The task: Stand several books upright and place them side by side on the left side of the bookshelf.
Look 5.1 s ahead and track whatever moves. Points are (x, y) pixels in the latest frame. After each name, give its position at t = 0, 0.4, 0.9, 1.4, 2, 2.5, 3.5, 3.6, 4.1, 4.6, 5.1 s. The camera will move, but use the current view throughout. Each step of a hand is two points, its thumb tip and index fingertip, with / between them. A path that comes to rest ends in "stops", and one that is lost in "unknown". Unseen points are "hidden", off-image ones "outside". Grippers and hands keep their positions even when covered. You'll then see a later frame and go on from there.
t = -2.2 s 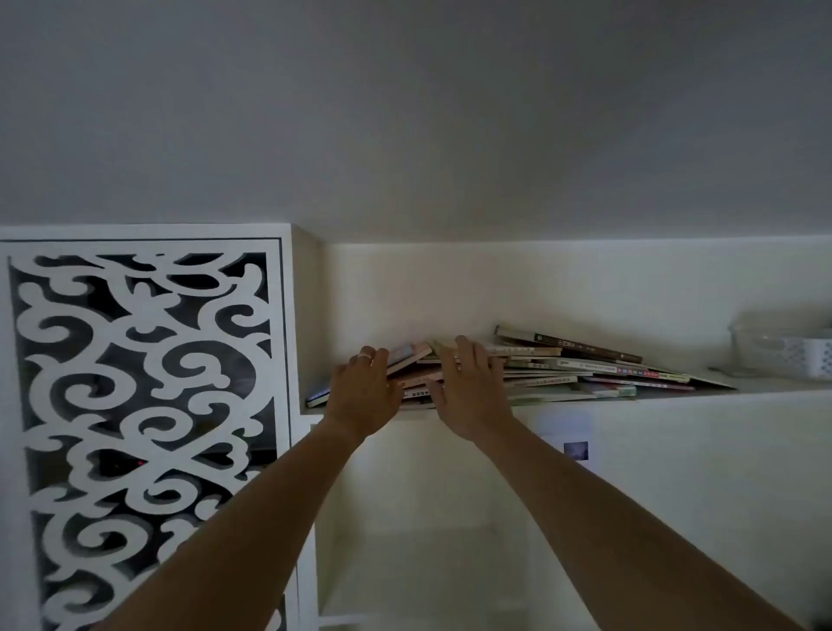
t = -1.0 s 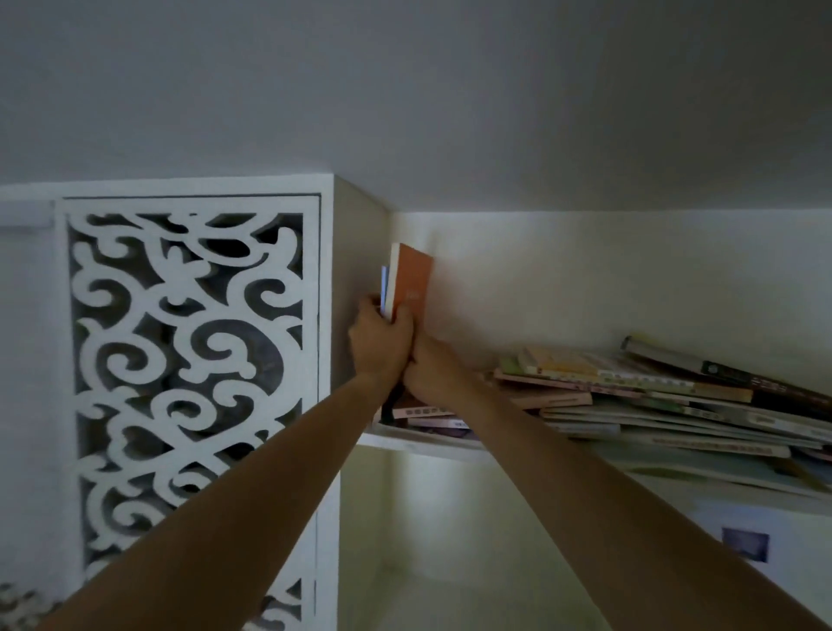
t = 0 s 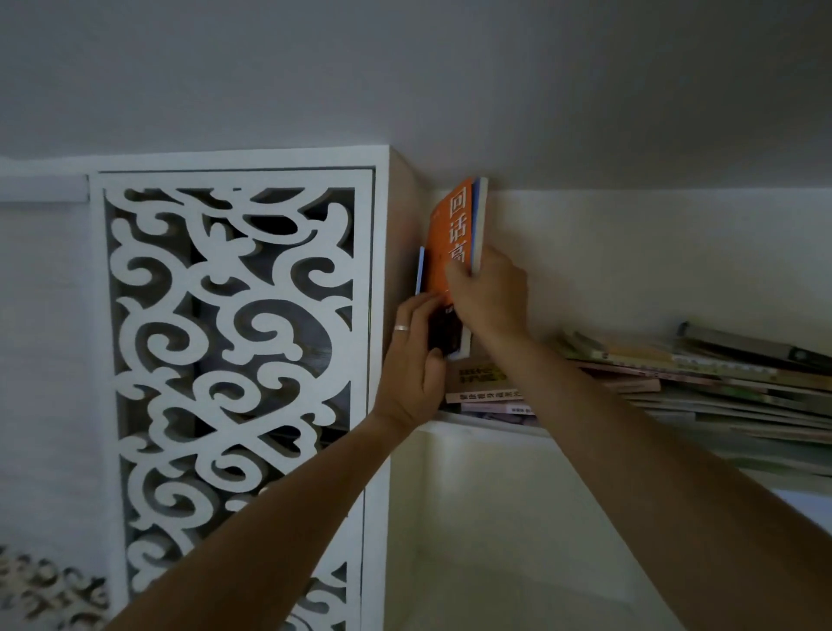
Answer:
orange and black book: (455, 260) (467, 271) (434, 231) (438, 245) (423, 291) (412, 300) stops
small thin blue book: (421, 273) (413, 275) (410, 264) (406, 251) hidden hidden hidden hidden hidden hidden hidden
thin yellow-orange books: (682, 363) (682, 363) (682, 363) (682, 363) (682, 363) (627, 348) (466, 297) (465, 297) (442, 267) (436, 278) (471, 288)
left hand: (442, 343)/(440, 303) (449, 331)/(442, 293) (439, 232)/(421, 233) (453, 273)/(427, 236) (445, 338)/(441, 319) (478, 321)/(447, 306) (481, 281)/(450, 285) (498, 292)/(461, 296) (439, 282)/(420, 228) (439, 332)/(436, 308) (481, 327)/(465, 325)
right hand: (451, 258)/(460, 257) (505, 233)/(468, 266) (416, 352)/(424, 346) (433, 302)/(422, 303) (452, 328)/(440, 332) (617, 374)/(608, 333) (487, 350)/(484, 306) (490, 329)/(495, 311) (396, 368)/(406, 340) (412, 392)/(426, 370) (548, 354)/(554, 330)

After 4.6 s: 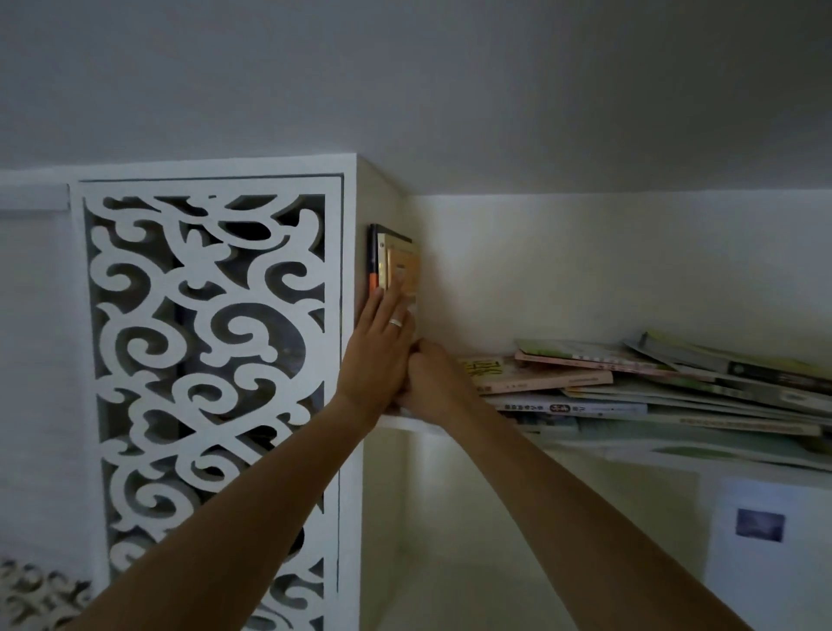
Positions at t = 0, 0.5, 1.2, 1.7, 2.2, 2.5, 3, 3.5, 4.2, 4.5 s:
thin yellow-orange books: (398, 280) (425, 289) stops
green book with pink spine: (589, 356) (589, 356) (539, 340) (522, 315) (419, 273) (418, 283) (422, 305) (411, 304) (399, 317) (399, 317)
pink book with yellow title: (520, 376) (520, 376) (520, 376) (520, 376) (520, 376) (520, 376) (487, 375) (478, 375) (444, 265) (427, 274)
left hand: (410, 332)/(408, 309) (450, 327)/(435, 324) (450, 336)/(426, 345) (452, 333)/(436, 349) (423, 298)/(425, 293) (424, 303)/(410, 273) (432, 334)/(426, 315) (422, 337)/(424, 316) (423, 318)/(419, 281) (422, 321)/(409, 277)
right hand: (385, 390)/(399, 369) (513, 351)/(520, 328) (571, 354)/(562, 332) (557, 323)/(560, 308) (408, 278)/(409, 287) (411, 297)/(402, 294) (494, 391)/(474, 357) (514, 387)/(485, 350) (438, 292)/(437, 286) (421, 304)/(409, 297)

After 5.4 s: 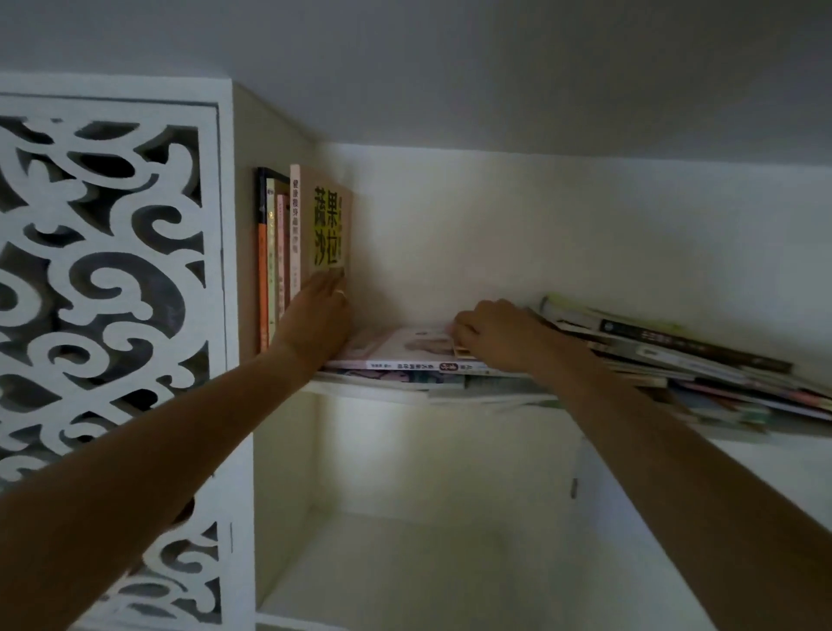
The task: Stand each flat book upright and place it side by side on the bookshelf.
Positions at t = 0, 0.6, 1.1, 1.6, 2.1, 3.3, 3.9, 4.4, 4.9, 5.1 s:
pink book with yellow title: (318, 254) (278, 206) stops
dark-spined olive book with white booklet: (670, 336) (664, 331) (644, 314) (459, 273) (390, 267) (327, 223) (333, 251) (336, 250) (305, 263) (305, 263)
brown book with red characters: hidden hidden hidden (609, 330) (609, 330) (609, 330) (609, 330) (524, 326) (431, 239) (410, 212)
left hand: (336, 308)/(348, 282) (361, 311)/(342, 298) (360, 291)/(348, 282) (374, 272)/(383, 300) (352, 253)/(371, 267) (333, 257)/(353, 226) (359, 288)/(343, 254) (334, 288)/(342, 258) (352, 280)/(348, 241) (359, 260)/(345, 236)
right hand: (455, 326)/(465, 343) (600, 344)/(613, 326) (582, 306)/(592, 300) (401, 245)/(412, 244) (426, 297)/(425, 278) (276, 354)/(298, 326) (333, 366)/(349, 368) (522, 334)/(512, 327) (477, 203)/(471, 217) (477, 167)/(463, 183)

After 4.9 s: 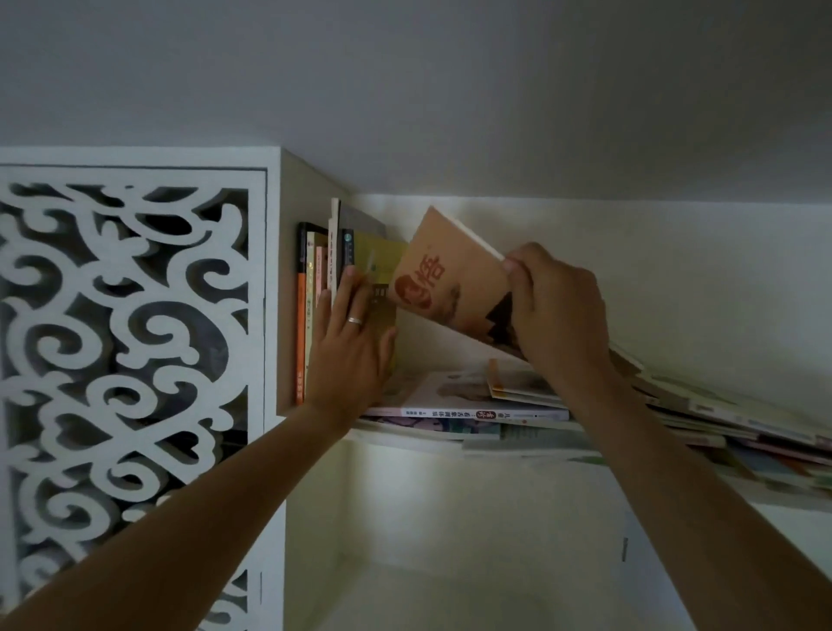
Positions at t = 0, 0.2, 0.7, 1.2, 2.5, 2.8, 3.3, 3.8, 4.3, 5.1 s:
brown book with red characters: (468, 289) (447, 263) (409, 298) (379, 286) (380, 301) stops
yellow and green-cream books: (722, 410) (722, 410) (722, 410) (722, 410) (682, 401) (683, 395) (698, 392) (699, 399) (716, 373) (474, 284)
left hand: (389, 327)/(385, 288) (397, 309)/(382, 283) (389, 319)/(373, 276) (380, 347)/(385, 327) (444, 358)/(427, 358) (434, 359)/(409, 329) (436, 361)/(408, 333) (433, 363)/(402, 336) (430, 361)/(399, 319) (381, 328)/(382, 294)
right hand: (514, 255)/(508, 266) (514, 220)/(500, 233) (436, 298)/(472, 273) (374, 384)/(379, 374) (605, 404)/(647, 397) (632, 420)/(615, 348) (619, 373)/(662, 406) (653, 395)/(634, 384) (674, 373)/(659, 312) (506, 237)/(533, 225)

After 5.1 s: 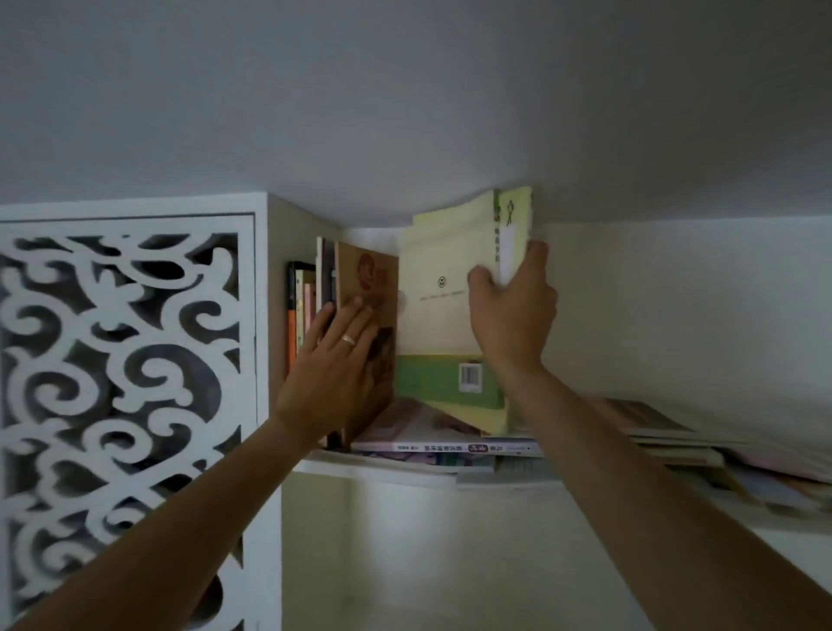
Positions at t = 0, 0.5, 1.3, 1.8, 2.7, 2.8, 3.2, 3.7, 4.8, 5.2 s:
yellow and green-cream books: (462, 312) (364, 333) (368, 330) (376, 327) (354, 319) stops
white booklet with sunset picture: (624, 420) (624, 420) (624, 420) (624, 420) (578, 425) (573, 416) (520, 340) (405, 276) (375, 341) (368, 331)
white book with round illustration: (449, 433) (449, 433) (449, 433) (449, 433) (449, 433) (449, 433) (449, 433) (449, 433) (423, 434) (466, 391)
left hand: (371, 361)/(373, 326) (329, 335)/(330, 299) (362, 358)/(330, 298) (381, 383)/(361, 323) (362, 377)/(356, 332) (362, 377)/(356, 332) (363, 377)/(355, 330) (360, 369)/(355, 327) (369, 393)/(342, 331) (372, 391)/(374, 354)
right hand: (488, 267)/(514, 254) (326, 352)/(363, 291) (327, 422)/(367, 306) (365, 466)/(373, 335) (578, 441)/(555, 406) (573, 415)/(555, 399) (549, 349)/(538, 330) (400, 313)/(412, 297) (413, 460)/(410, 422) (486, 385)/(483, 387)

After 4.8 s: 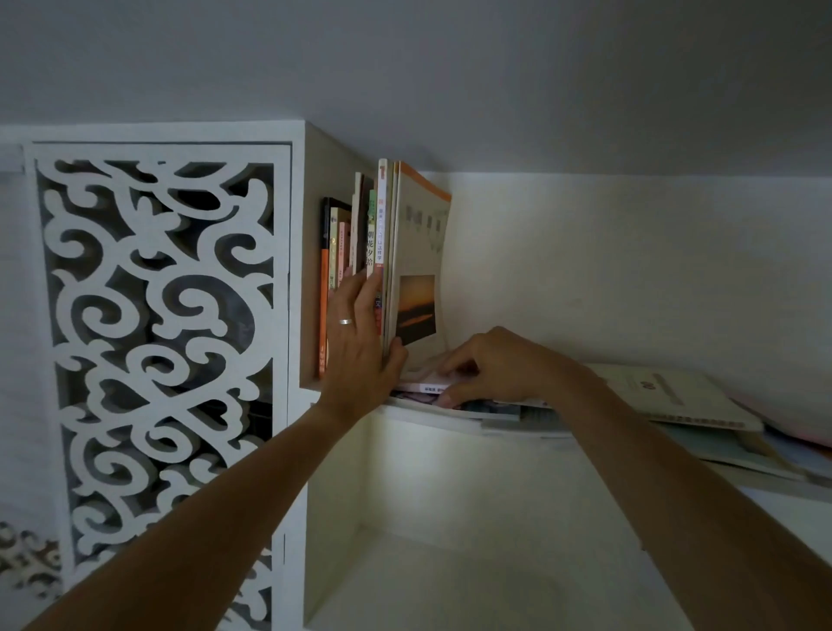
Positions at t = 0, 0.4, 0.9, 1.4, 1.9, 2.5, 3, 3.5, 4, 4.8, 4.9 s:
white booklet with sunset picture: (417, 273) (410, 191) stops
white book with round illustration: (449, 380) (497, 342) (479, 320) (512, 323) (415, 281) (422, 287) (430, 285) (439, 287) (426, 278) stops
colorful cartoon book: (455, 405) (455, 405) (455, 405) (455, 405) (451, 398) (446, 390) (467, 377) (452, 388) (457, 391) (496, 342) (496, 335)
left hand: (397, 337)/(374, 273) (400, 335)/(404, 299) (399, 339)/(401, 310) (397, 327)/(404, 310) (395, 323)/(382, 273) (408, 338)/(414, 300) (413, 335)/(410, 301) (421, 332)/(408, 301) (415, 337)/(410, 307) stops
right hand: (438, 403)/(436, 368) (516, 337)/(513, 338) (503, 303)/(498, 276) (459, 300)/(485, 317) (396, 340)/(399, 301) (439, 419)/(433, 386) (496, 359)/(486, 357) (453, 370)/(475, 381) (433, 369)/(431, 370) (474, 303)/(499, 297) (463, 295)/(484, 288)

